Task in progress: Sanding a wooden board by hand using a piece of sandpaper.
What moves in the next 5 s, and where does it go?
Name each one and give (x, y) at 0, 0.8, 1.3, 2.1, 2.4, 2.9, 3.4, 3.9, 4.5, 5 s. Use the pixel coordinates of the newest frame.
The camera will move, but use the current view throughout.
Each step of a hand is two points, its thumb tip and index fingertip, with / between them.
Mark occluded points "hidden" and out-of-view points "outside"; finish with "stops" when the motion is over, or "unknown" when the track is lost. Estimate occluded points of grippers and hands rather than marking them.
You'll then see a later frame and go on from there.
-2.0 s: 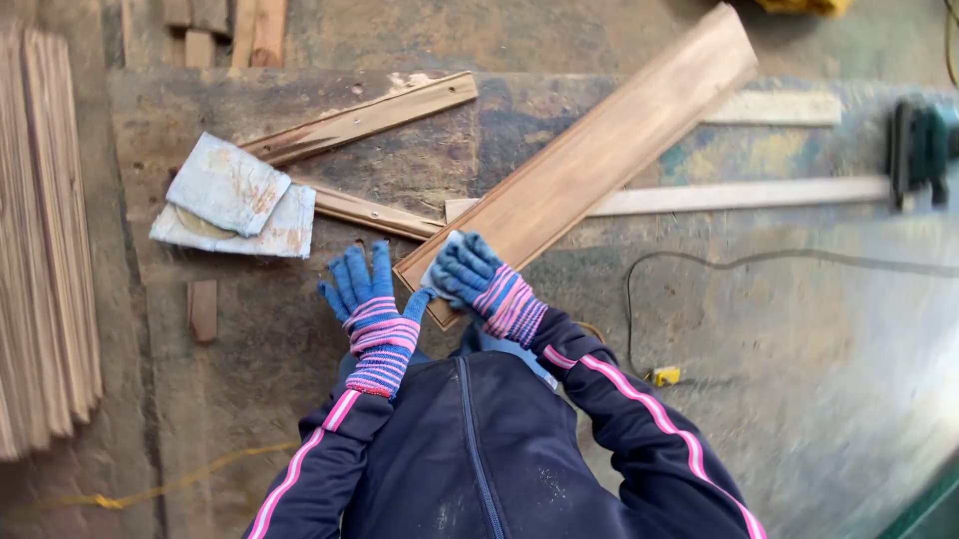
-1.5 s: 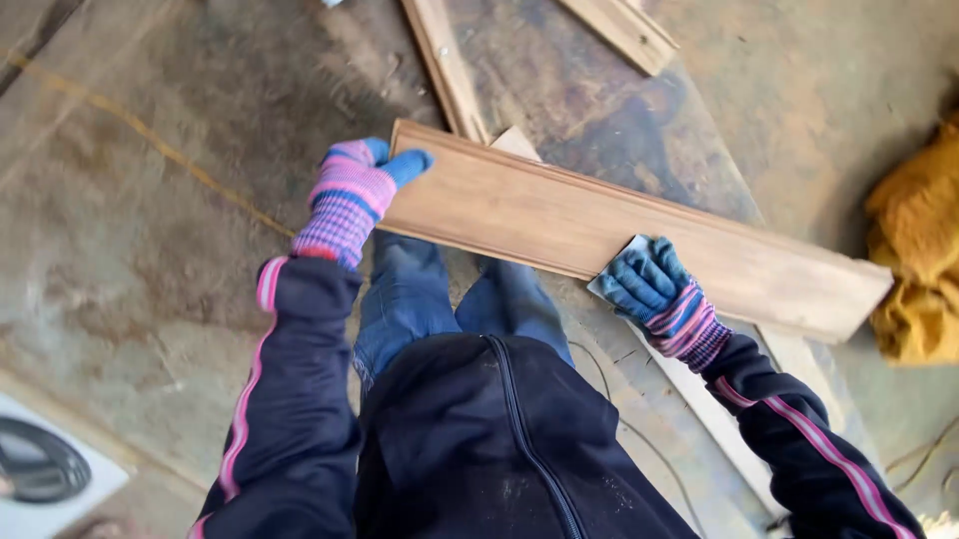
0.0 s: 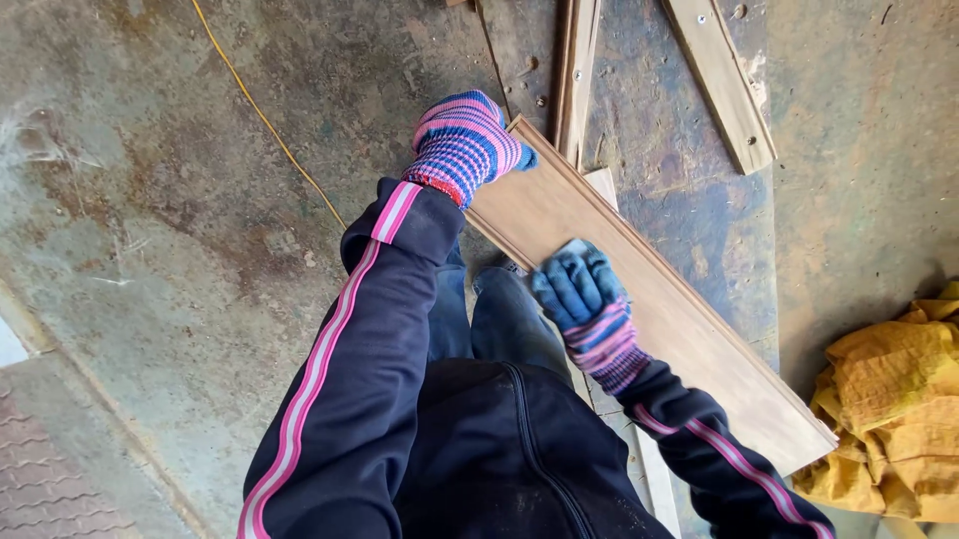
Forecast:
wide wooden board with grooved edges: (644, 307) (644, 297) (644, 298) (640, 298) (649, 303) (648, 307) (644, 310) (635, 302) (631, 297) (627, 290)
folded pale blue sandpaper: (569, 265) (569, 267) (577, 278) (613, 320) (500, 211) (589, 287) (581, 274) (526, 220) (551, 240) (641, 328)
left hand: (533, 157)/(480, 128) (521, 148)/(468, 119) (525, 152)/(470, 122) (526, 147)/(470, 119) (525, 149)/(472, 125) (526, 152)/(470, 120) (523, 157)/(472, 131) (514, 154)/(466, 126) (514, 149)/(461, 122) (514, 145)/(460, 114)
right hand: (551, 229)/(533, 204) (587, 264)/(574, 239) (558, 315)/(538, 286) (590, 351)/(581, 324) (518, 237)/(508, 206) (583, 270)/(567, 244) (566, 316)/(552, 278) (519, 281)/(508, 239) (534, 282)/(521, 245) (612, 351)/(613, 321)

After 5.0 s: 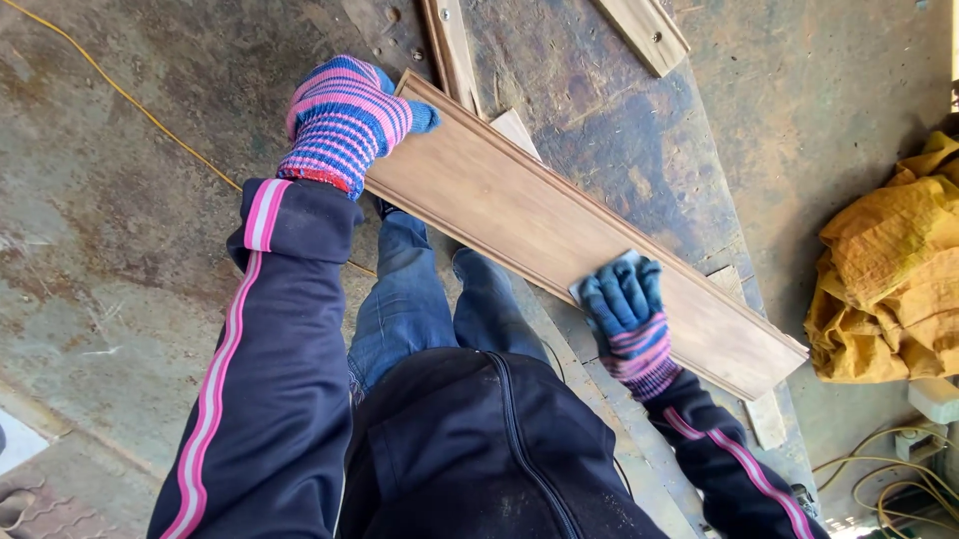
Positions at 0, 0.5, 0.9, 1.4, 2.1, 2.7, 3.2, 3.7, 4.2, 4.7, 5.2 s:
wide wooden board with grooved edges: (584, 247) (590, 251) (587, 253) (575, 248) (581, 246) (583, 257) (594, 257) (597, 241) (615, 258) stops
folded pale blue sandpaper: (608, 281) (566, 235) (491, 191) (592, 222) (477, 212) (491, 211) (539, 248) (477, 214) (553, 252) (604, 278) (638, 297)
left hand: (431, 119)/(371, 97) (426, 116)/(365, 88) (423, 116)/(364, 99) (415, 115)/(355, 95) (422, 110)/(366, 83) (429, 116)/(371, 89) (434, 116)/(378, 102) (420, 110)/(357, 81) (547, 152)/(534, 73) (577, 158)/(568, 73) (577, 160)/(566, 76)
right hand: (585, 311)/(578, 281) (548, 281)/(532, 246) (488, 228)/(480, 196) (607, 283)/(604, 222) (475, 276)/(465, 231) (478, 252)/(460, 220) (508, 234)/(498, 208) (506, 230)/(490, 205) (564, 293)/(554, 268) (631, 299)/(627, 280) (610, 324)/(623, 295)

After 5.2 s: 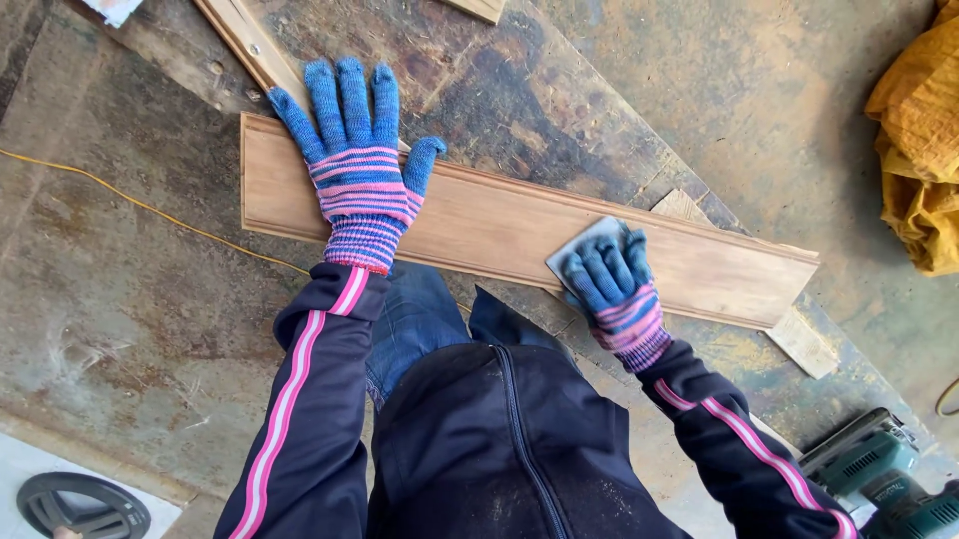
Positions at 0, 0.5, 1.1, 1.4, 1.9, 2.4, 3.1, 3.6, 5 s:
wide wooden board with grooved edges: (532, 229) (529, 226) (580, 226) (604, 225) (612, 225) (619, 231) (636, 227) (630, 229) (616, 241)
folded pale blue sandpaper: (589, 252) (499, 242) (519, 235) (709, 259) (699, 264) (728, 278) (576, 248) (608, 248) (713, 247)
left hand: (437, 140)/(379, 62) (440, 137)/(385, 59) (471, 163)/(470, 78) (507, 181)/(517, 99) (516, 176)/(523, 96) (522, 178)/(530, 101) (519, 172)/(527, 92) (508, 172)/(522, 95) (525, 180)/(546, 121)
right hand: (570, 289)/(567, 256) (518, 287)/(501, 260) (527, 272)/(522, 242) (645, 271)/(678, 248) (658, 271)/(698, 252) (673, 288)/(707, 263) (553, 286)/(559, 239) (563, 281)/(580, 246) (691, 263)/(732, 253)

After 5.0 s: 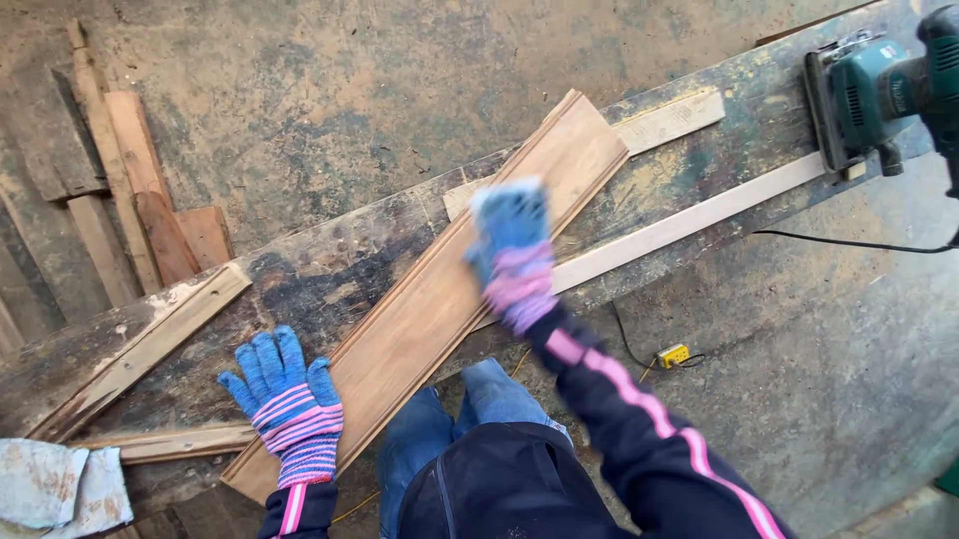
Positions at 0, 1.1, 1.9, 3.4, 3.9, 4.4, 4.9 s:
folded pale blue sandpaper: (506, 207) (591, 130) (568, 152) (618, 135) (598, 150) (589, 104) (438, 247)
right hand: (519, 224)/(512, 203) (538, 162)/(579, 124) (519, 181)/(560, 138) (567, 160)/(607, 136) (547, 166)/(593, 141) (539, 132)/(574, 84) (427, 303)/(415, 255)

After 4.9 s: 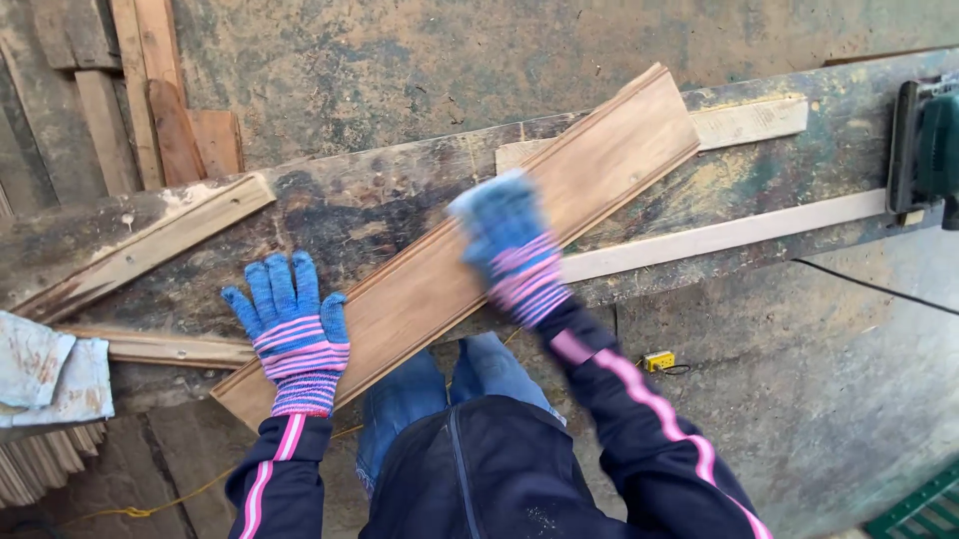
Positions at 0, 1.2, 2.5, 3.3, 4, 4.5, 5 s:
wide wooden board with grooved edges: (472, 247) (450, 265) (446, 265) (452, 259) (448, 256) (448, 252) (442, 259)
folded pale blue sandpaper: (493, 202) (536, 181) (592, 236) (582, 137) (569, 137) (636, 108) (605, 133)
right hand: (467, 259)/(468, 205) (496, 239)/(500, 189) (615, 231)/(598, 215) (531, 185)/(552, 131) (524, 185)/(559, 129) (590, 161)/(642, 145) (556, 189)/(590, 141)

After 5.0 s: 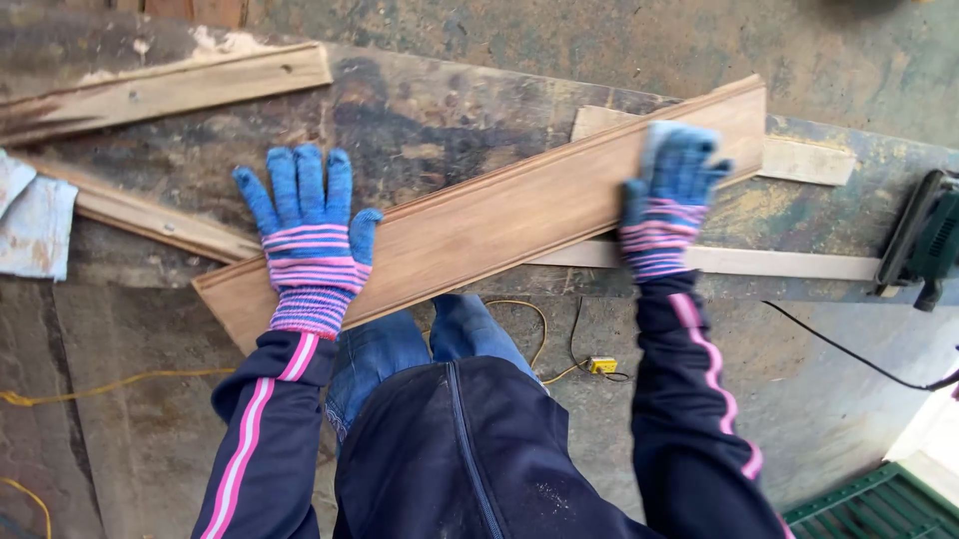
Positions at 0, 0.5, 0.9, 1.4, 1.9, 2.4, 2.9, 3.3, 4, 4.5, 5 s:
wide wooden board with grooved edges: (491, 219) (479, 226) (473, 228) (490, 221) (487, 231) (467, 264) (518, 236) (506, 239) (504, 249) stops
folded pale blue sandpaper: (674, 148) (586, 157) (529, 188) (742, 129) (772, 97) (459, 254) (303, 339) (337, 346) (443, 312) (431, 321) (436, 312)
left hand: (376, 221)/(336, 157) (380, 220)/(336, 156) (378, 222)/(339, 157) (380, 220)/(342, 157) (384, 221)/(344, 156) (272, 279)/(176, 235) (289, 315)/(298, 326) (286, 312)/(296, 321) (285, 311)/(294, 320) (274, 306)/(281, 319) (257, 312)/(271, 324)
right hand: (606, 187)/(654, 151) (536, 208)/(569, 149) (490, 225)/(540, 167) (692, 130)/(751, 119) (717, 112)/(773, 88) (424, 304)/(443, 242) (312, 379)/(293, 333) (331, 377)/(327, 334) (412, 331)/(420, 299) (397, 339)/(401, 305) (427, 356)/(401, 324)

